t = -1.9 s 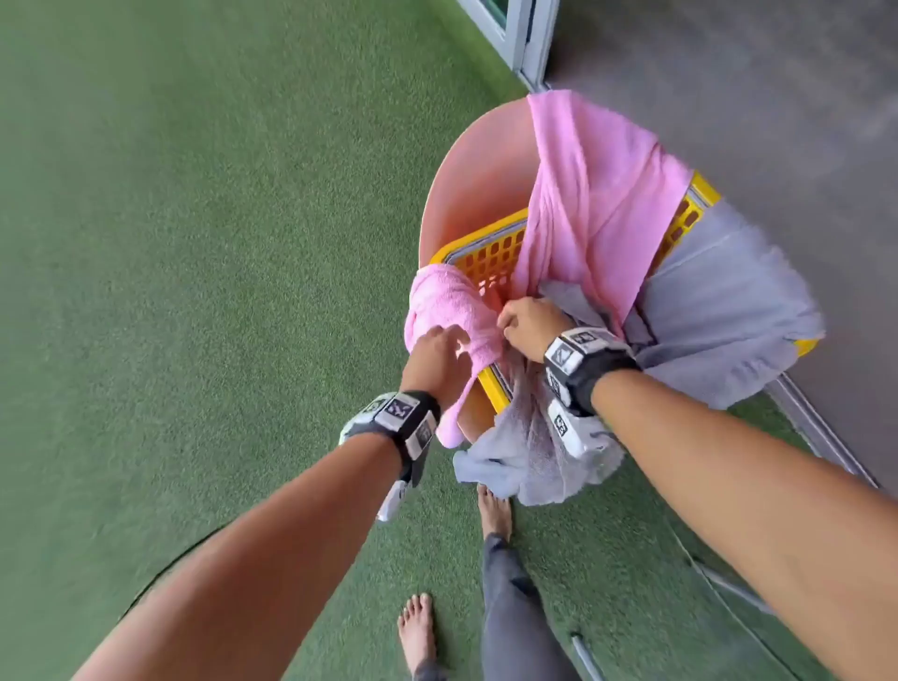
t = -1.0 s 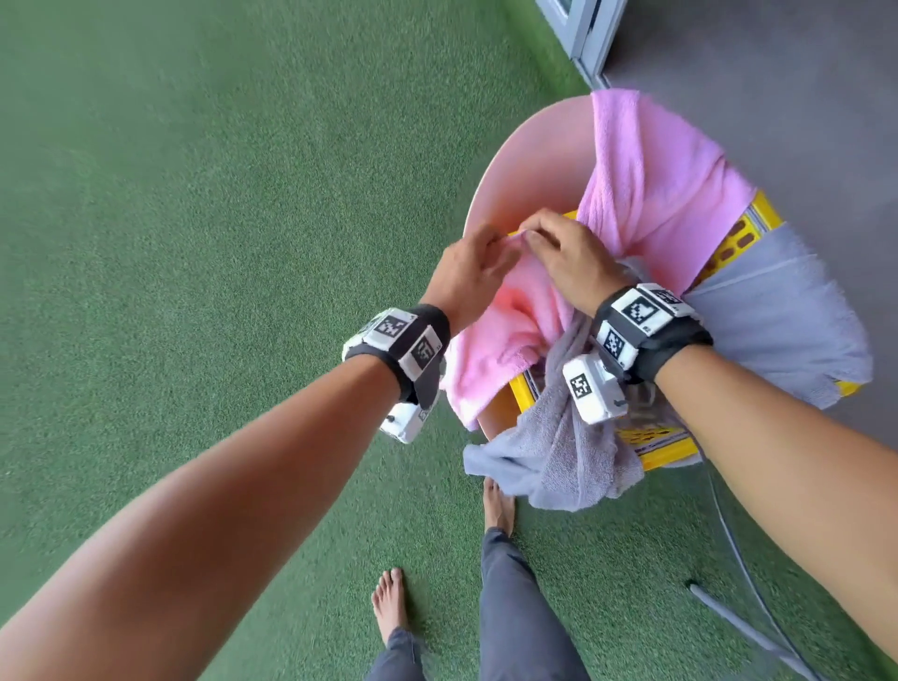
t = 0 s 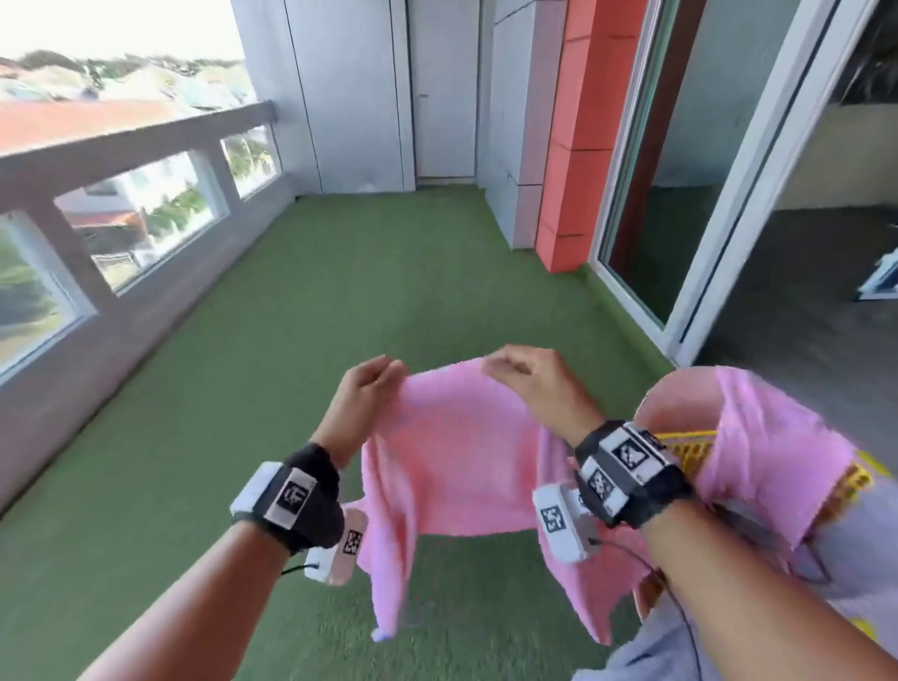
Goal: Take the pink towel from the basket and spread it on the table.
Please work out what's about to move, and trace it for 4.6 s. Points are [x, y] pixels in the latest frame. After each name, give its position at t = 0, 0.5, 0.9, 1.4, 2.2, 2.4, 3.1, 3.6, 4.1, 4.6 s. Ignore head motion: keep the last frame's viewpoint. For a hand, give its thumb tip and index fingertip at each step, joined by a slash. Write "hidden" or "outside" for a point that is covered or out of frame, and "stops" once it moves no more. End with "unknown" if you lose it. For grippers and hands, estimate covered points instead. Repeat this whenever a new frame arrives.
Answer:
pink towel: [470, 456] [479, 522] [460, 522] [456, 505] [440, 534] [445, 554] [446, 536] [463, 526] [477, 527] [462, 556]
left hand: [407, 366]/[402, 388] [460, 416]/[450, 444] [467, 414]/[450, 447] [453, 418]/[434, 455] [449, 412]/[412, 442] [468, 408]/[438, 439] [473, 392]/[432, 421] [493, 410]/[459, 436] [481, 411]/[443, 436] [502, 421]/[494, 440]
right hand: [483, 370]/[483, 380] [509, 358]/[513, 373] [469, 417]/[473, 441] [492, 401]/[507, 425] [512, 415]/[511, 419] [459, 445]/[456, 457] [473, 434]/[467, 446] [487, 426]/[506, 445] [526, 413]/[542, 423] [502, 427]/[503, 422]

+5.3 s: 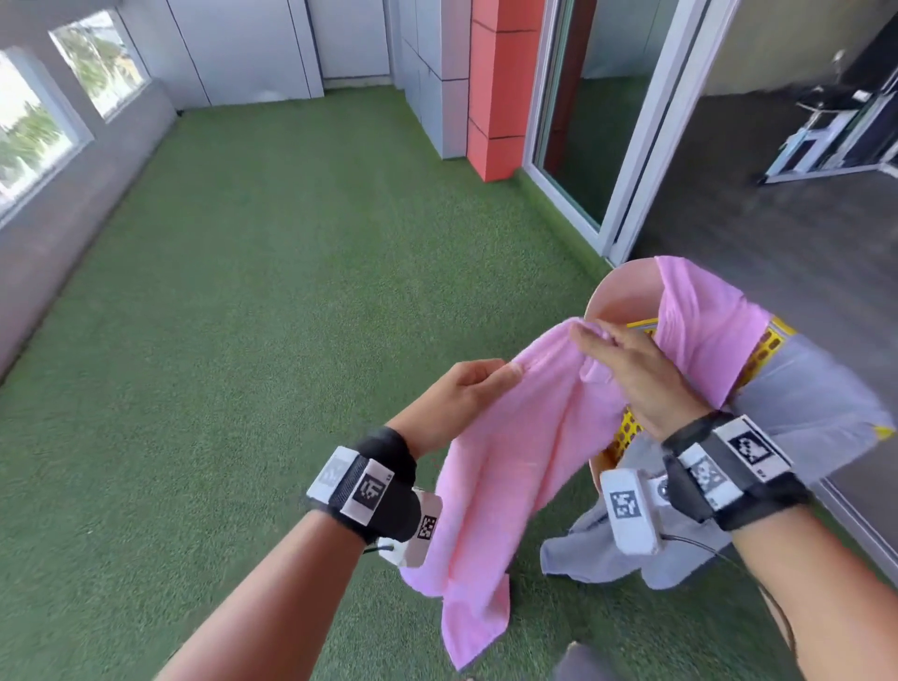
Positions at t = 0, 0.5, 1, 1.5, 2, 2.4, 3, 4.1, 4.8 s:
pink towel: [508, 470] [690, 495] outside outside outside outside outside hidden hidden
left hand: [527, 367]/[505, 403] [704, 403]/[644, 425] outside outside outside outside outside unknown
right hand: [570, 321]/[565, 347] [801, 374]/[797, 376] outside outside outside outside outside unknown

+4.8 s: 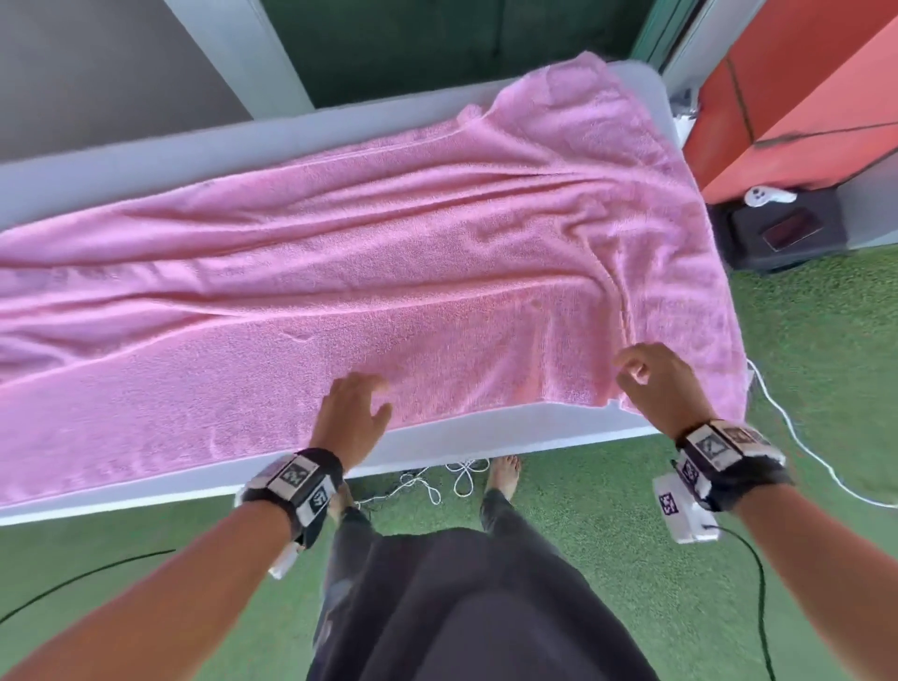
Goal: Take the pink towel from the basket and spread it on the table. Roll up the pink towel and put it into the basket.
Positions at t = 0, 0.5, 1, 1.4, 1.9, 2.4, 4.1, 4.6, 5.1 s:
pink towel: [372, 295] [360, 303] [365, 317] [360, 320] [261, 337] [251, 338] [235, 355] stops
left hand: [390, 403]/[386, 385] [341, 426]/[347, 419] [347, 479]/[354, 473] [227, 490]/[242, 483] outside outside unknown
right hand: [621, 374]/[617, 364] [641, 407]/[632, 399] [694, 459]/[690, 460] [454, 463]/[443, 460] [196, 499]/[195, 482] [190, 493]/[188, 493] unknown

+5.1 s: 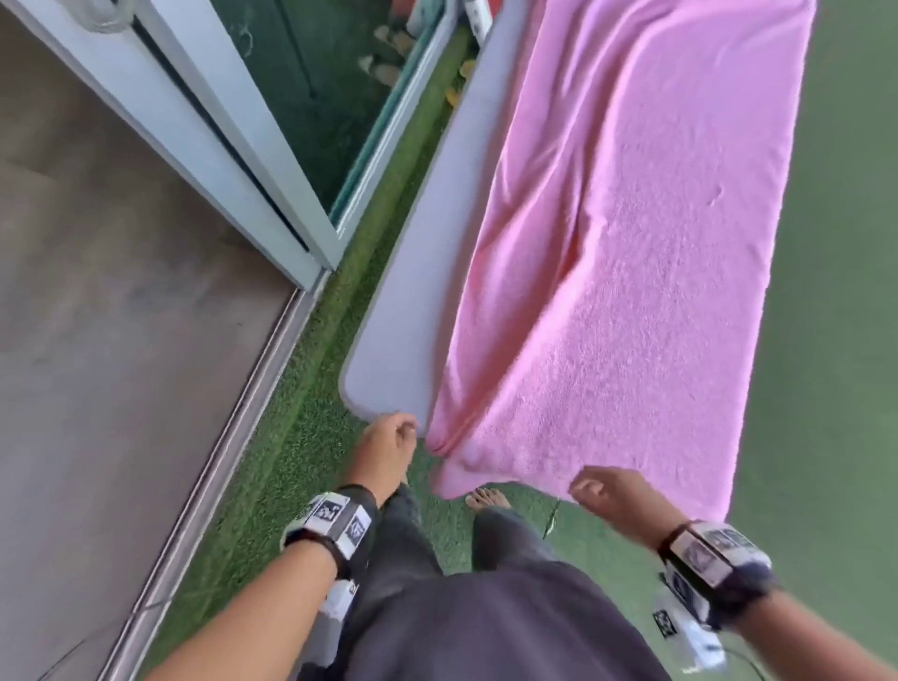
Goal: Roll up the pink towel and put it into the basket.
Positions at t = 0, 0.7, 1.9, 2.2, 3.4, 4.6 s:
pink towel: [638, 225] [638, 225] [604, 198] stops
left hand: [409, 434]/[421, 432] [413, 390]/[411, 388] unknown
right hand: [568, 494]/[564, 497] [464, 330]/[455, 331] unknown

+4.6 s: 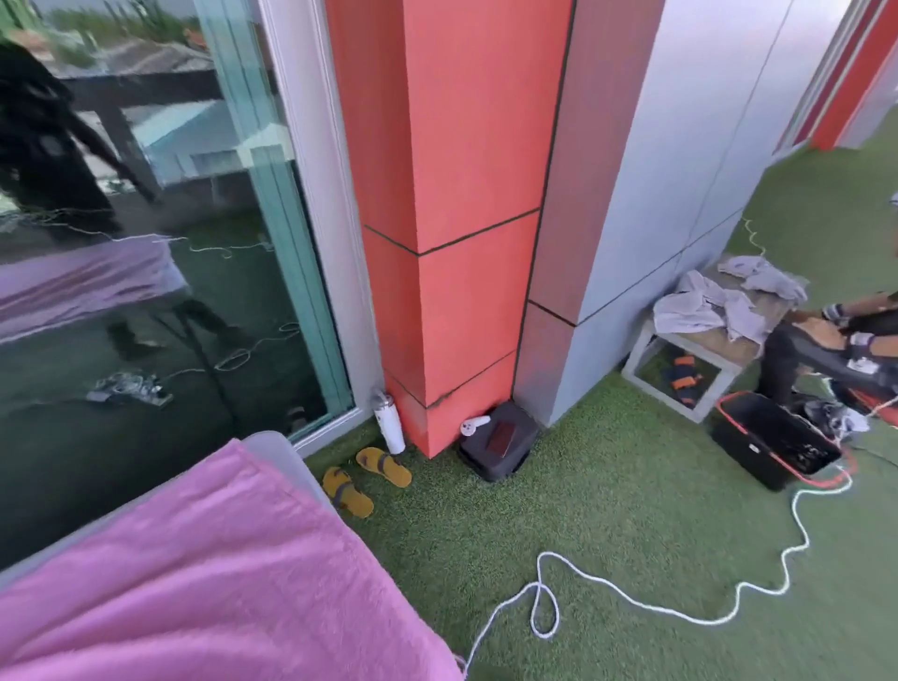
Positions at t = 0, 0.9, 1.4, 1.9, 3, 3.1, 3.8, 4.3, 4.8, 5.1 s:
pink towel: [210, 597] [210, 597] [210, 597] hidden [82, 679] [111, 664] [102, 639] [63, 656] [56, 671] [48, 671]

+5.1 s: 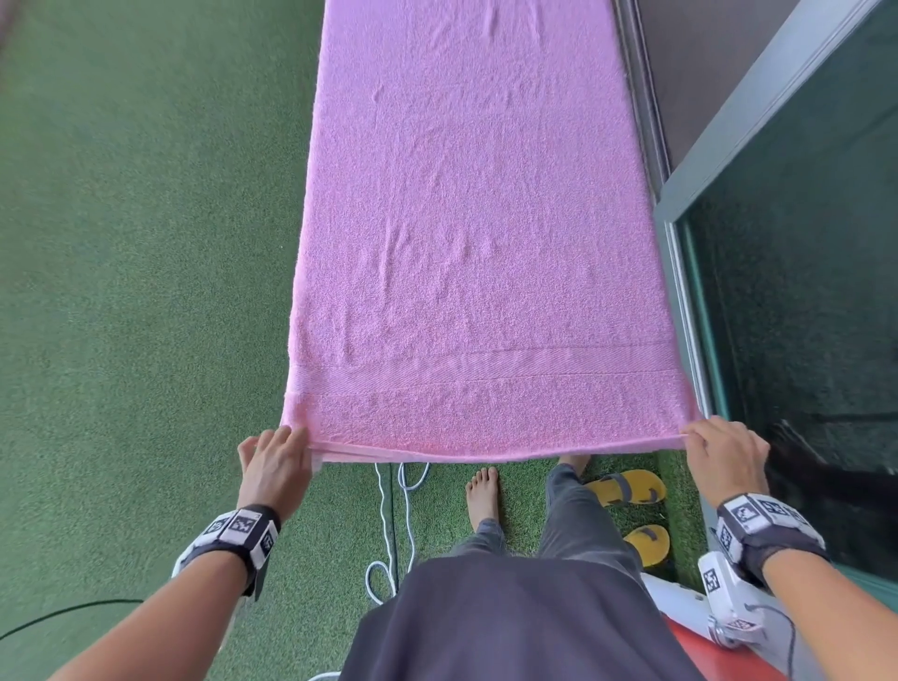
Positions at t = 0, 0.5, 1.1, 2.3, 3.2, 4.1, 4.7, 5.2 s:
pink towel: [480, 197] [476, 190] [474, 164] stops
left hand: [300, 439]/[307, 451] [341, 444]/[345, 429] [333, 432]/[340, 437] [326, 416]/[336, 401] [323, 428]/[343, 404] [335, 424]/[348, 406] [337, 400]/[346, 388] [325, 414]/[346, 405]
right hand: [696, 435]/[686, 440] [647, 452]/[649, 435] [679, 423]/[668, 416] [666, 402]/[662, 390] [660, 411]/[652, 403] [650, 417]/[644, 406] [643, 388]/[638, 378] [648, 404]/[632, 376]

